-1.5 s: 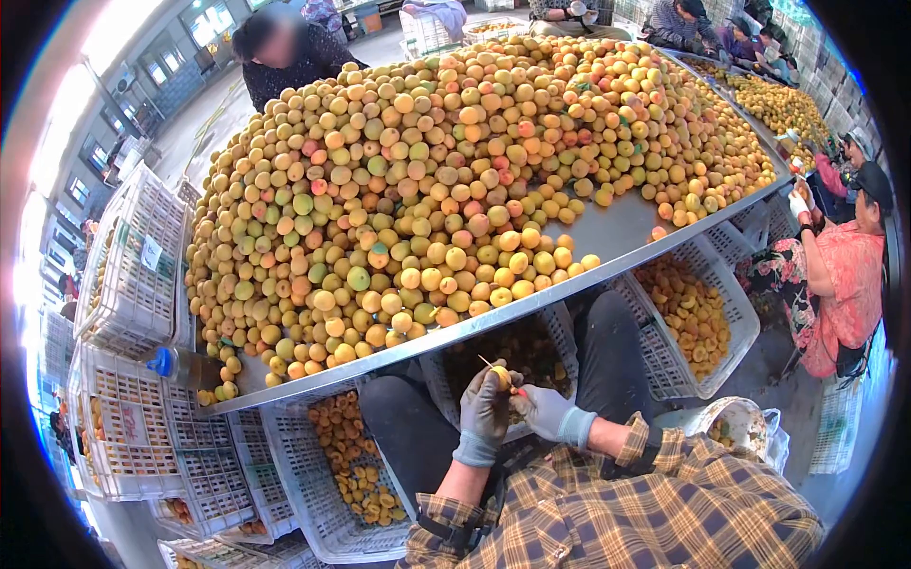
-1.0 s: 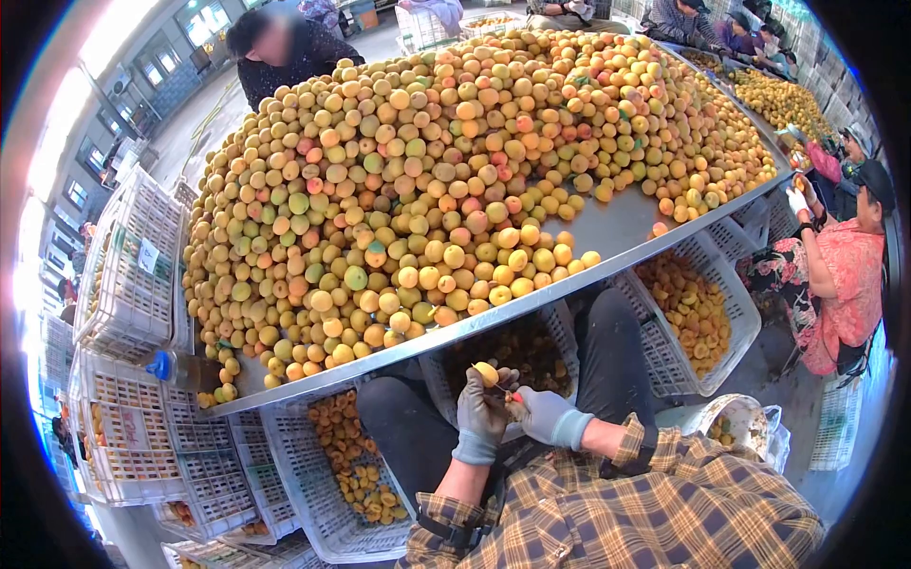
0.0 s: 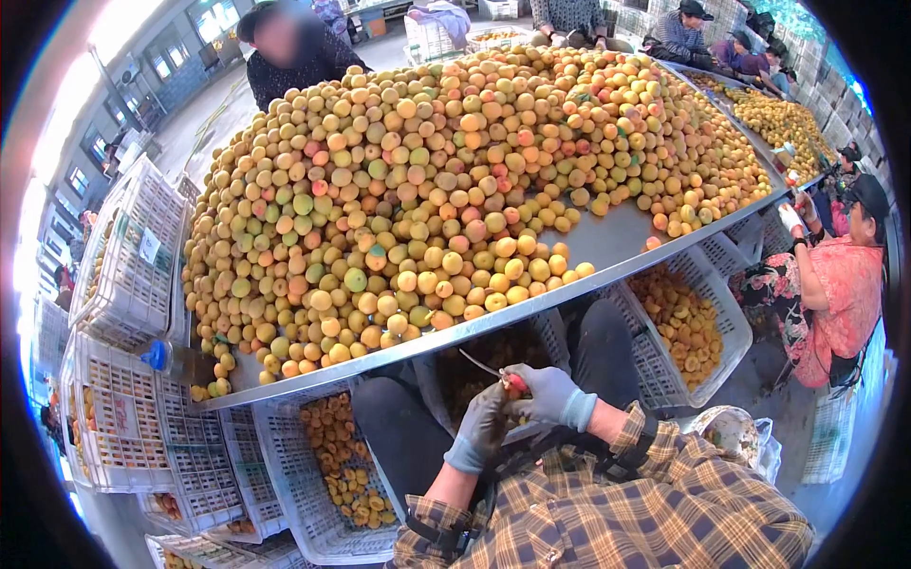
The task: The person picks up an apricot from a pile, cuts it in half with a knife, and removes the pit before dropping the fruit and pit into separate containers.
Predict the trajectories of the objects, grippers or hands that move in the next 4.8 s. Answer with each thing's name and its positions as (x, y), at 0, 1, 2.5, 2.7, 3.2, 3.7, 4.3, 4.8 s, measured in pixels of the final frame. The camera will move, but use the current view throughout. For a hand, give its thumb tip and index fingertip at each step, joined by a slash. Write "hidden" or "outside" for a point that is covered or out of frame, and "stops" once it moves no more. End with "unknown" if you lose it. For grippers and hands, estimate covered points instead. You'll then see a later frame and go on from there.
red-handled pitting knife: (503, 378) (537, 333) (536, 349) (526, 359) (546, 315) (545, 313) (503, 384) (506, 384)
yellow apricot: (508, 390) (499, 392) (520, 415) (521, 419) (525, 409) (527, 410) (505, 411) (498, 399)
left hand: (495, 384)/(517, 384) (479, 373)/(511, 367) (518, 392)/(531, 384) (533, 426)/(533, 394) (508, 386)/(536, 396) (507, 385)/(541, 397) (489, 382)/(514, 387) (476, 377)/(505, 372)
right hand: (504, 407)/(504, 373) (523, 344)/(510, 344) (513, 359)/(509, 363) (505, 371)/(507, 370) (539, 321)/(528, 341) (542, 319)/(530, 343) (506, 407)/(505, 377) (509, 399)/(507, 376)

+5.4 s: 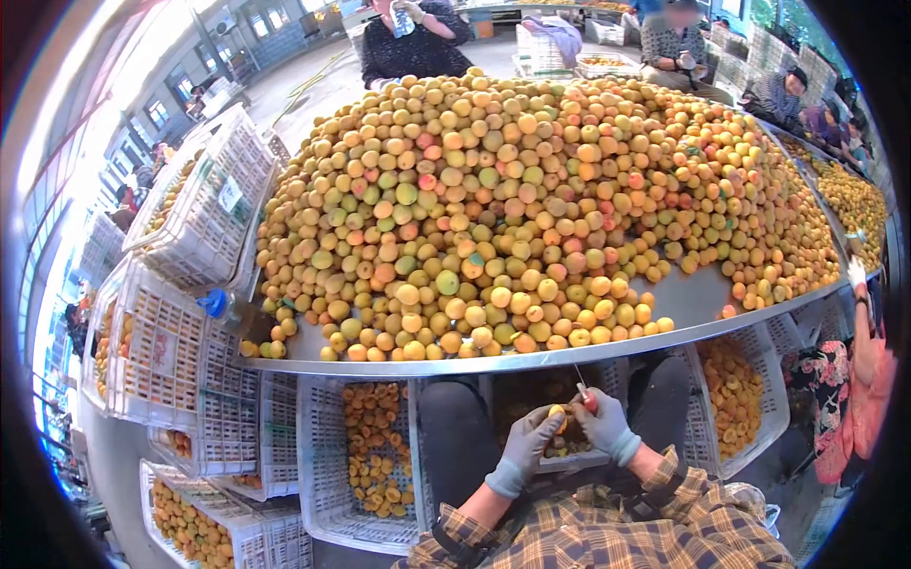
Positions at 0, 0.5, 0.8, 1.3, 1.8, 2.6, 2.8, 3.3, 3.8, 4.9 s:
red-handled pitting knife: (585, 394) (558, 423) (559, 419) (596, 398) (602, 409) (599, 407) (597, 406) (595, 406) (573, 408) (575, 421)
yellow apricot: (414, 350) (406, 353) (401, 355) (558, 385) (579, 405) (585, 402) (581, 403) (577, 407) (568, 406) (569, 404)
left hand: (558, 412)/(565, 408) (407, 354)/(386, 347) (425, 354)/(404, 348) (550, 394)/(554, 367) (588, 417)/(579, 386) (583, 406)/(587, 387) (583, 407)/(586, 389) (584, 407)/(588, 397) (569, 403)/(572, 395) (569, 403)/(575, 392)
right hand: (572, 404)/(578, 405) (557, 440)/(563, 433) (557, 435)/(561, 430) (600, 413)/(587, 416) (604, 424)/(598, 430) (604, 416)/(594, 433) (603, 415)/(592, 432) (593, 414)/(584, 432) (575, 418)/(586, 418) (574, 431)/(578, 434)

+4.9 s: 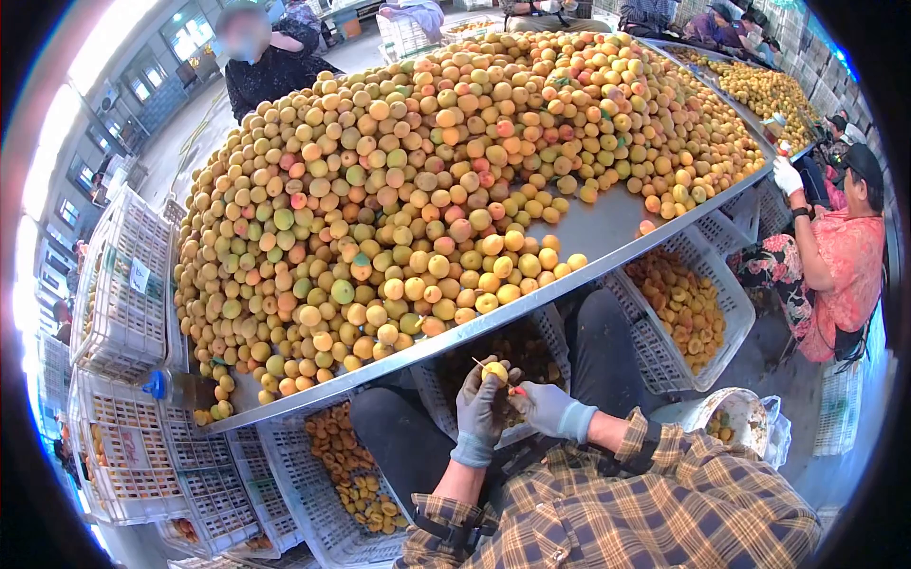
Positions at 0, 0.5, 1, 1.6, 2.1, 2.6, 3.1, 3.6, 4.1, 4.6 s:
red-handled pitting knife: (510, 388) (511, 382) (516, 385) (511, 397) (514, 396) (511, 391) (513, 397) (512, 403) (511, 397) (530, 377)
yellow apricot: (494, 374) (495, 373) (500, 376) (493, 381) (494, 380) (494, 377) (500, 386) (495, 388) (500, 389) (511, 393)
left hand: (491, 374)/(496, 359) (487, 372)/(504, 369) (491, 373)/(507, 369) (475, 372)/(498, 371) (481, 372)/(500, 376) (480, 372)/(498, 373) (484, 382)/(503, 383) (479, 383)/(500, 380) (481, 383)/(502, 385) (492, 383)/(524, 379)
right hand: (510, 399)/(519, 399) (508, 401)/(514, 405) (515, 397)/(527, 412) (509, 408)/(518, 408) (509, 408)/(518, 412) (505, 407)/(514, 409) (508, 407)/(516, 408) (511, 415)/(519, 414) (515, 400)/(511, 425) (523, 402)/(529, 380)

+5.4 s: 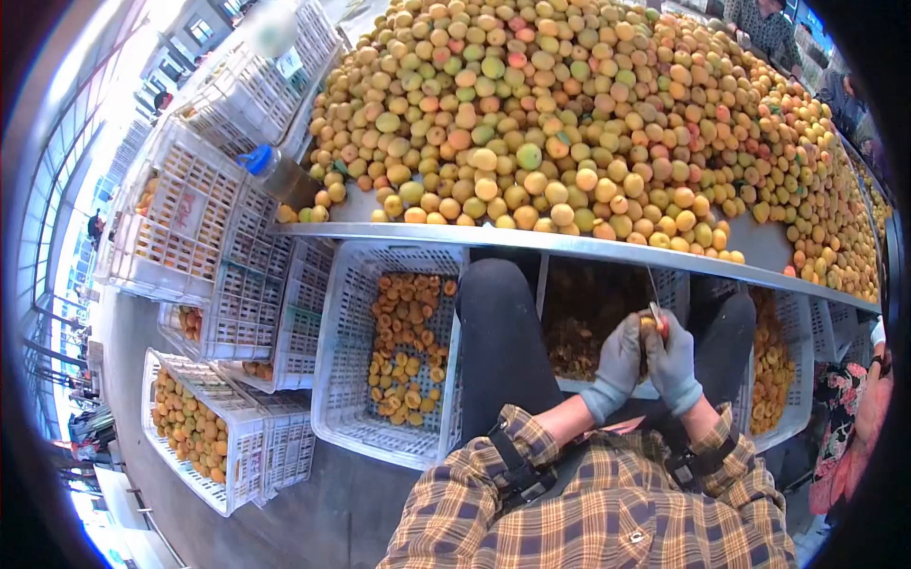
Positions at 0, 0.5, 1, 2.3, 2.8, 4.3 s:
red-handled pitting knife: (658, 313) (715, 282) (727, 273) (716, 293) (657, 324) (685, 216)
yellow apricot: (648, 326) (629, 314) (647, 334) (645, 364) (645, 332) hidden
left hand: (634, 320)/(650, 322) (612, 300)/(642, 304) (633, 310)/(664, 319) (653, 340)/(667, 353) (630, 309)/(652, 324) (485, 249)/(520, 232)
right hand: (643, 327)/(644, 315) (714, 280)/(681, 276) (715, 275)/(695, 265) (710, 281)/(698, 305) (650, 338)/(657, 318) (682, 228)/(699, 217)

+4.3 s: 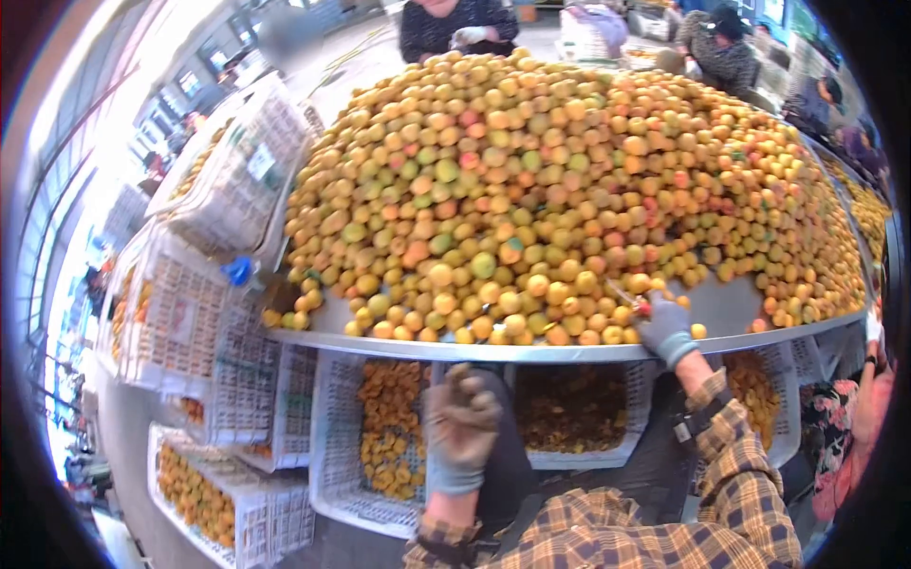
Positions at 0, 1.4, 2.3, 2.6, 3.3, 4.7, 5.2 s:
red-handled pitting knife: (638, 304) (611, 438) (602, 430) (600, 423) stops
left hand: (432, 387)/(461, 370) (590, 417)/(594, 390) (582, 400)/(593, 393) (589, 406)/(601, 400) (586, 399)/(601, 400) (589, 402)/(602, 398) (578, 400)/(600, 405)
right hand: (635, 317)/(653, 303) (604, 451)/(610, 449) (594, 439)/(600, 441) (595, 431)/(597, 431) (592, 434)/(597, 429) stops

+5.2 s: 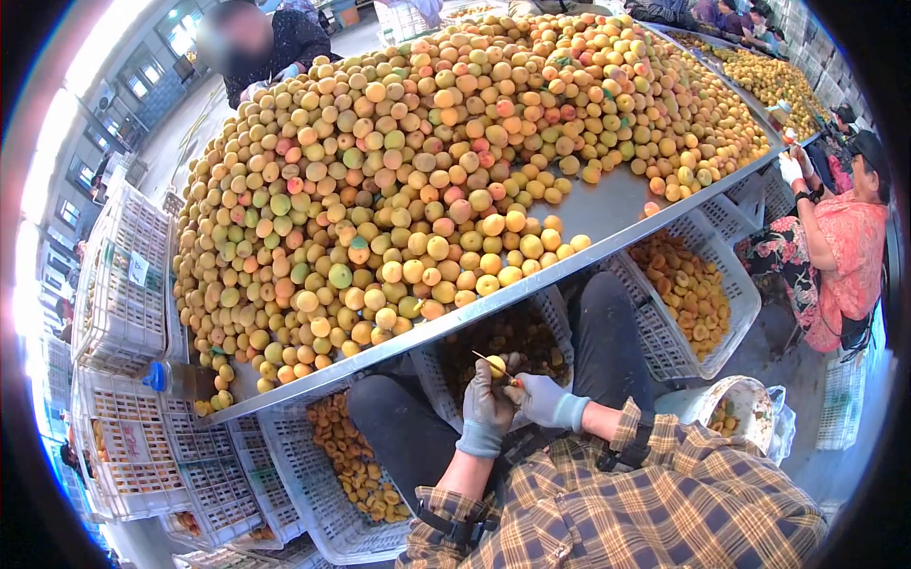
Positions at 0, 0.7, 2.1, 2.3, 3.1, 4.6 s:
red-handled pitting knife: (510, 378) (517, 365) (560, 316) (556, 329) (546, 354) (507, 214)
yellow apricot: (494, 367) (513, 376) (526, 396) (533, 403) (530, 410) (333, 425)
left hand: (476, 363)/(505, 357) (494, 367)/(521, 366) (500, 372)/(534, 376) (511, 381)/(541, 391) (509, 380)/(541, 386) (315, 421)/(320, 407)
right hand: (506, 389)/(518, 388) (513, 392)/(512, 357) (544, 322)/(520, 332) (531, 338)/(514, 346) (513, 365)/(515, 378) (512, 229)/(519, 201)

